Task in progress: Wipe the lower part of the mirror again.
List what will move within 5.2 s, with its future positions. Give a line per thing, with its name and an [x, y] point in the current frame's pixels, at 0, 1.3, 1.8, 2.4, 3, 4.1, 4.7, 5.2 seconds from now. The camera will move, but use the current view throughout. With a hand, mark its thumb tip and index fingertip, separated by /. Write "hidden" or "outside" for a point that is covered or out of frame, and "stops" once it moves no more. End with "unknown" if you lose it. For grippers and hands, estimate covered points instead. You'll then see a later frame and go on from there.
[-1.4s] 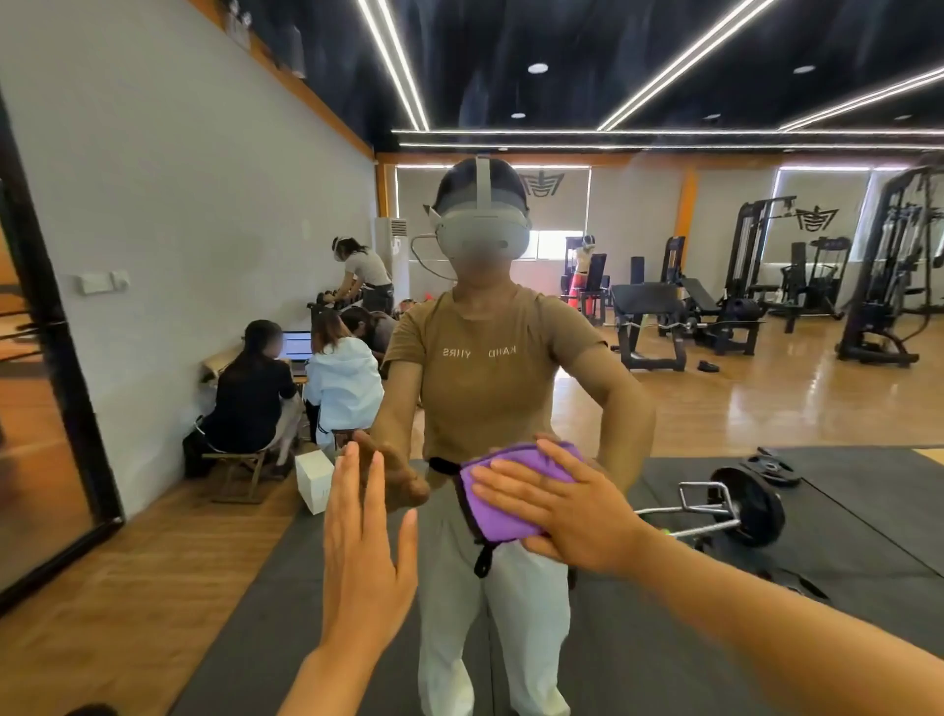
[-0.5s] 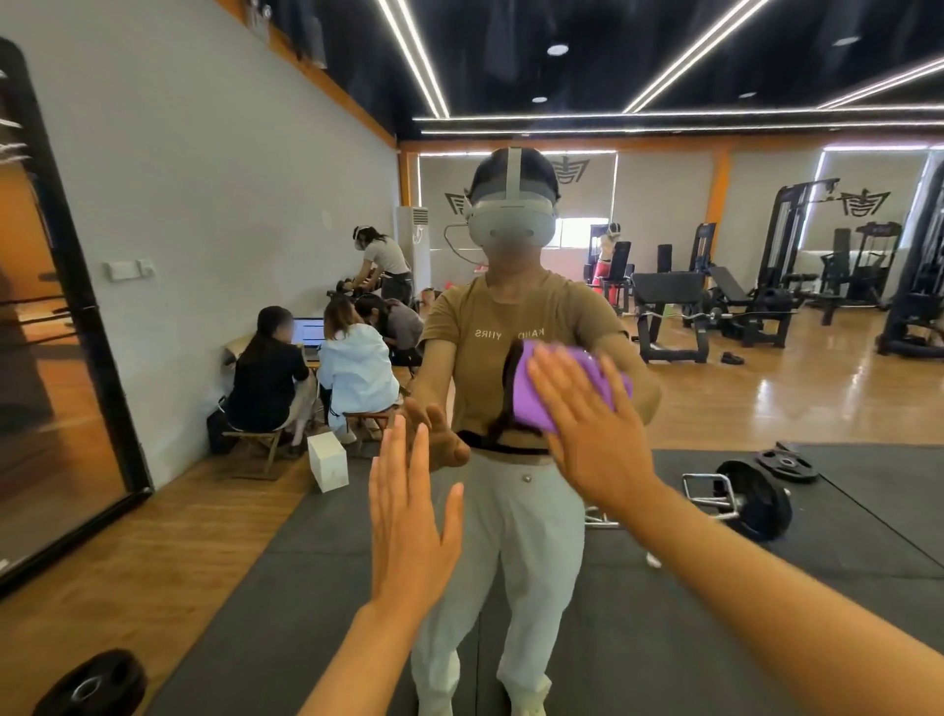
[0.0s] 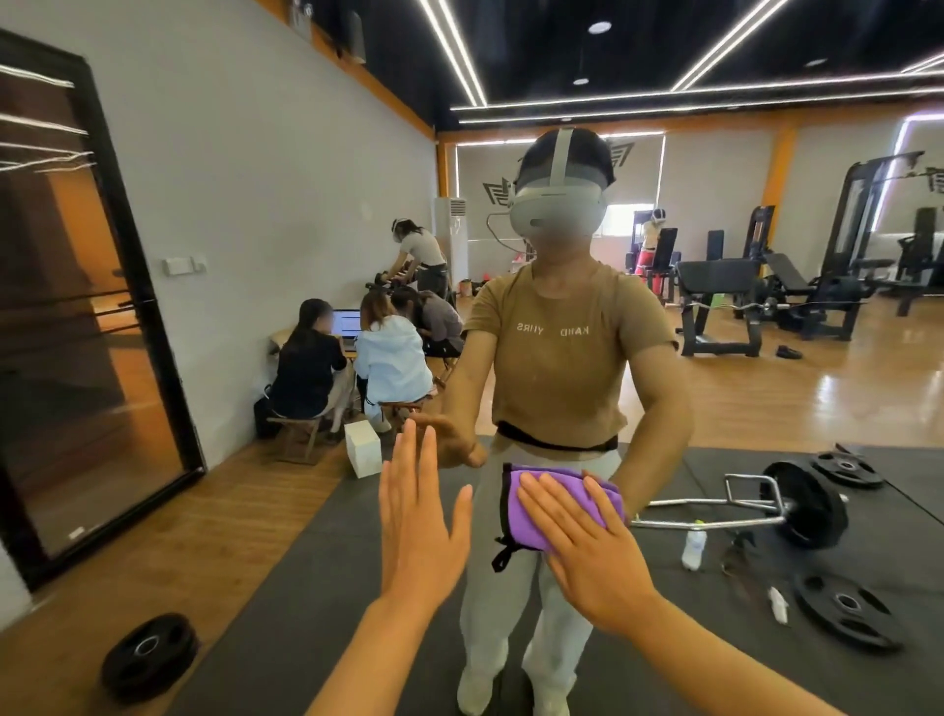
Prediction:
purple cleaning cloth with black trim: [558, 508] [442, 572] [436, 587] [400, 524] [373, 537] [463, 596] [523, 585] [600, 521]
left hand: [468, 482]/[426, 424] [368, 547]/[343, 502] [369, 593]/[346, 553] [368, 580]/[346, 544] [361, 591]/[335, 556] [390, 609]/[367, 575] [466, 611]/[434, 569] [502, 606]/[474, 565]
right hand: [540, 534]/[525, 478] [436, 601]/[410, 553] [410, 616]/[405, 567] [380, 549]/[355, 511] [365, 559]/[337, 525] [460, 612]/[426, 582] [501, 602]/[482, 567] [576, 539]/[557, 491]

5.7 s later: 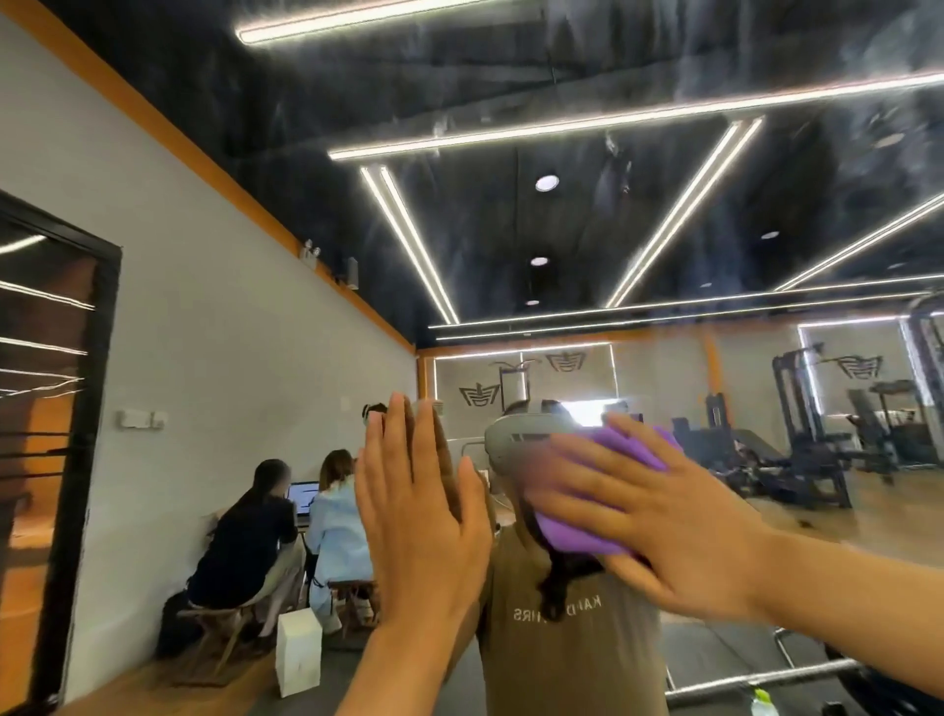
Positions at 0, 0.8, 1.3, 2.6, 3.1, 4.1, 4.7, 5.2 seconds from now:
purple cleaning cloth with black trim: [602, 487] [634, 209] [640, 167] [770, 188] [880, 492] [940, 489] [913, 401] outside
left hand: [466, 457]/[417, 395] [532, 423]/[501, 356] [581, 384]/[546, 328] [666, 406]/[629, 337] [776, 427]/[689, 353] [809, 488]/[757, 397] [794, 623]/[721, 518] [788, 645]/[723, 546]
right hand: [589, 537]/[531, 475] [616, 243]/[584, 196] [623, 190]/[593, 146] [745, 204]/[723, 152] [874, 541]/[802, 465] [881, 516]/[879, 432] [860, 410]/[871, 345] [893, 704]/[920, 617]

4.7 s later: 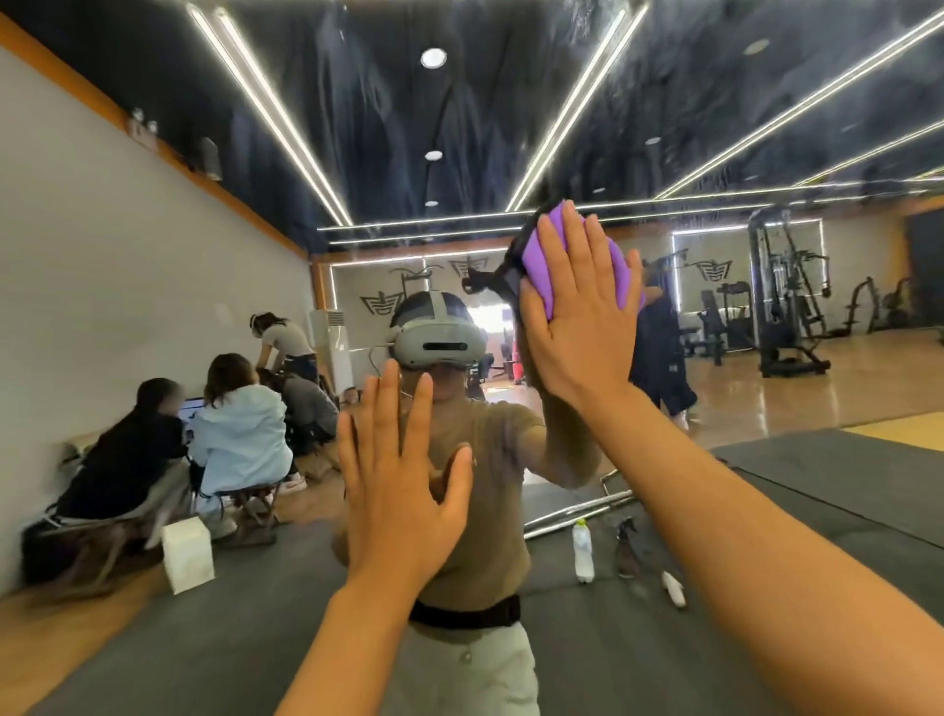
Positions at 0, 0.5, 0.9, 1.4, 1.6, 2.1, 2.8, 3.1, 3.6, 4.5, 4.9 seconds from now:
purple cleaning cloth with black trim: [574, 266] [580, 479] [565, 303] [568, 502] [566, 465] [536, 469] [503, 350] [502, 547] [457, 346] [405, 300] [362, 562]
left hand: [462, 446]/[417, 371] [461, 462]/[416, 394] [460, 463]/[419, 394] [460, 477]/[419, 410] [456, 483]/[421, 415] [433, 495]/[400, 429] [407, 512]/[368, 451] [399, 517]/[365, 455] [386, 519]/[351, 457] [293, 519]/[214, 453] [245, 534]/[202, 463]
right hand: [532, 274]/[555, 218] [532, 492]/[558, 431] [521, 315]/[548, 257] [527, 517]/[547, 456] [522, 480]/[539, 418] [495, 491]/[508, 424] [454, 367]/[477, 304] [458, 576]/[460, 507] [416, 369]/[430, 305] [356, 321]/[372, 257] [320, 592]/[303, 525]

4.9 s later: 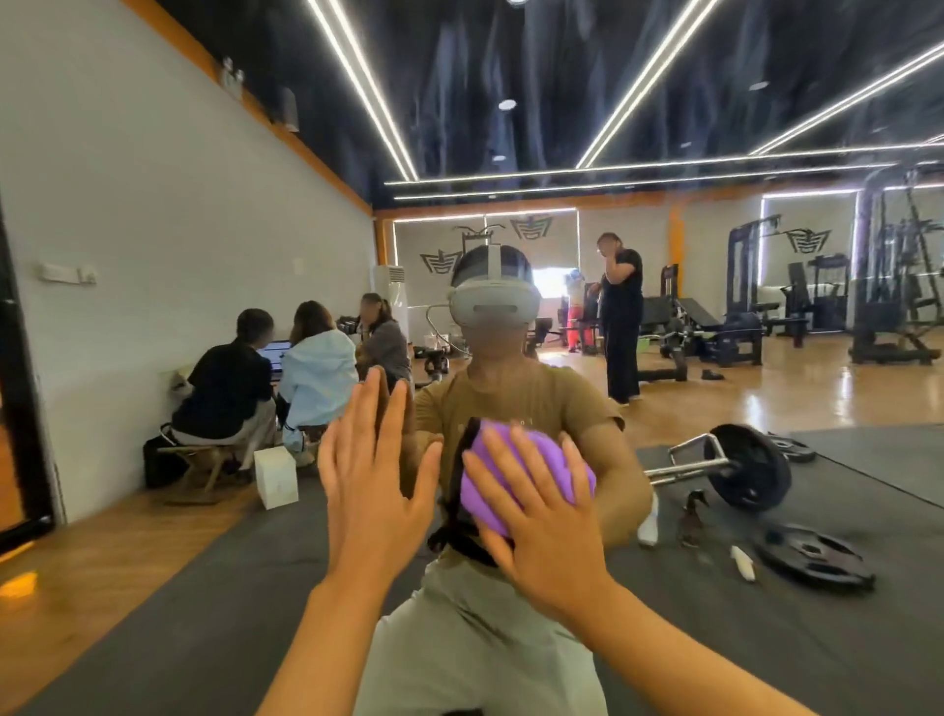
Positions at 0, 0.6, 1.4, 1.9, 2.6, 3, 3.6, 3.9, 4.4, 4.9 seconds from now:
purple cleaning cloth with black trim: [522, 478] [488, 235] [422, 235] [357, 439] [255, 434] [199, 282] [176, 442] [145, 266] [185, 510] [196, 382]
left hand: [431, 440]/[394, 375] [385, 446]/[310, 374] [325, 450]/[290, 385] [230, 444]/[187, 391] [177, 465]/[148, 400] [119, 466]/[89, 410] [83, 479]/[78, 415] [86, 473]/[73, 414] [76, 478]/[71, 422] [98, 517]/[72, 459]
right hand: [481, 501]/[472, 440] [441, 250]/[463, 189] [380, 260]/[385, 194] [319, 470]/[311, 405] [219, 463]/[204, 401] [152, 312]/[153, 245] [142, 477]/[119, 417] [103, 295]/[95, 230] [154, 546]/[126, 488] [150, 409]/[154, 342]

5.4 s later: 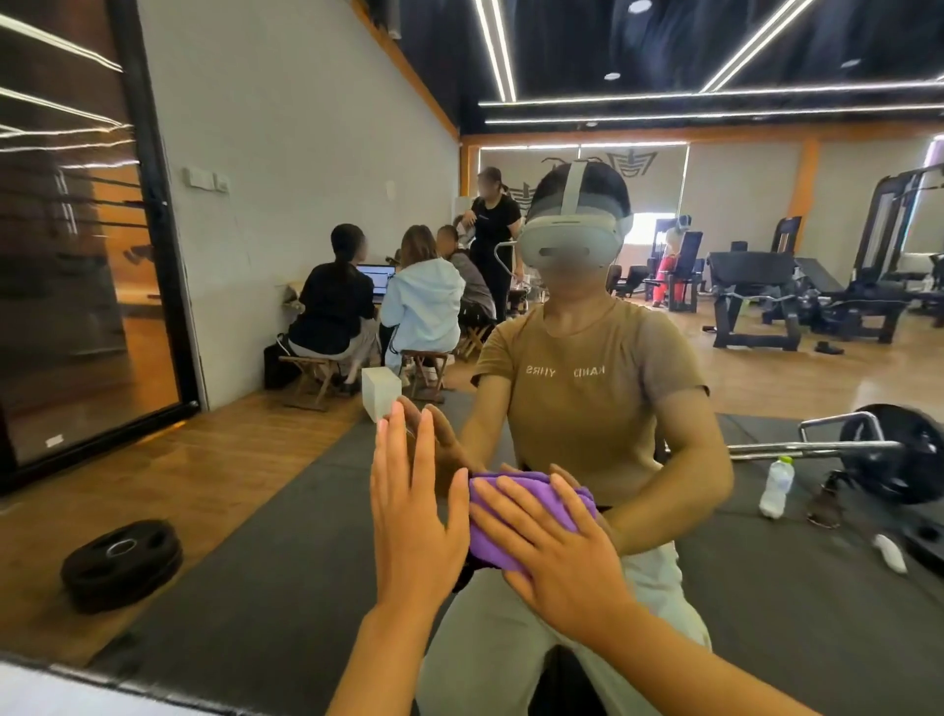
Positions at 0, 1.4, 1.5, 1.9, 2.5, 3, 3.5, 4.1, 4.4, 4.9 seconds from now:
purple cleaning cloth with black trim: [529, 518] [748, 399] [728, 487] [774, 437] [815, 544] outside [929, 566] outside outside outside
left hand: [465, 467]/[424, 405] [600, 475]/[546, 402] [599, 476]/[544, 400] [604, 474]/[562, 407] [699, 498]/[640, 420] [776, 523]/[712, 435] [849, 525]/[774, 435] [881, 533]/[779, 434] [937, 539]/[881, 429] outside/[896, 418]
right hand: [498, 552]/[474, 490] [694, 426]/[708, 353] [677, 519]/[675, 453] [715, 466]/[721, 394] [754, 566]/[758, 502] [892, 368]/[919, 290] [872, 590]/[859, 528] outside outside outside

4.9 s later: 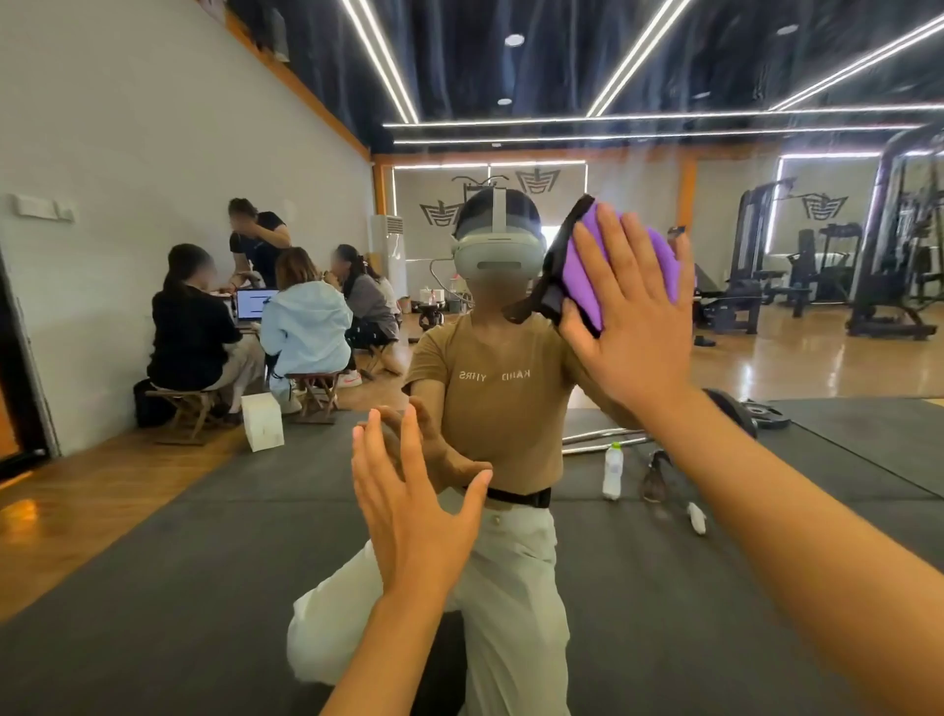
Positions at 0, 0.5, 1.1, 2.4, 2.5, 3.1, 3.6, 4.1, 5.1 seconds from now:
purple cleaning cloth with black trim: [615, 267] [628, 455] [704, 397] [782, 382] [799, 309] [753, 535] [760, 440] [714, 594] [682, 563]
left hand: [489, 471]/[404, 407] [549, 467]/[498, 383] [598, 417]/[549, 343] [646, 435]/[626, 369] [646, 436]/[625, 369] [642, 448]/[626, 380] [615, 518]/[582, 451] [601, 523]/[578, 456] [585, 566]/[571, 465]
right hand: [572, 288]/[591, 217] [586, 479]/[581, 417] [652, 418]/[671, 354] [726, 392]/[771, 330] [749, 320]/[792, 257] [706, 541]/[739, 490] [711, 442]/[750, 394] [677, 613]/[665, 564] [646, 580]/[645, 525]

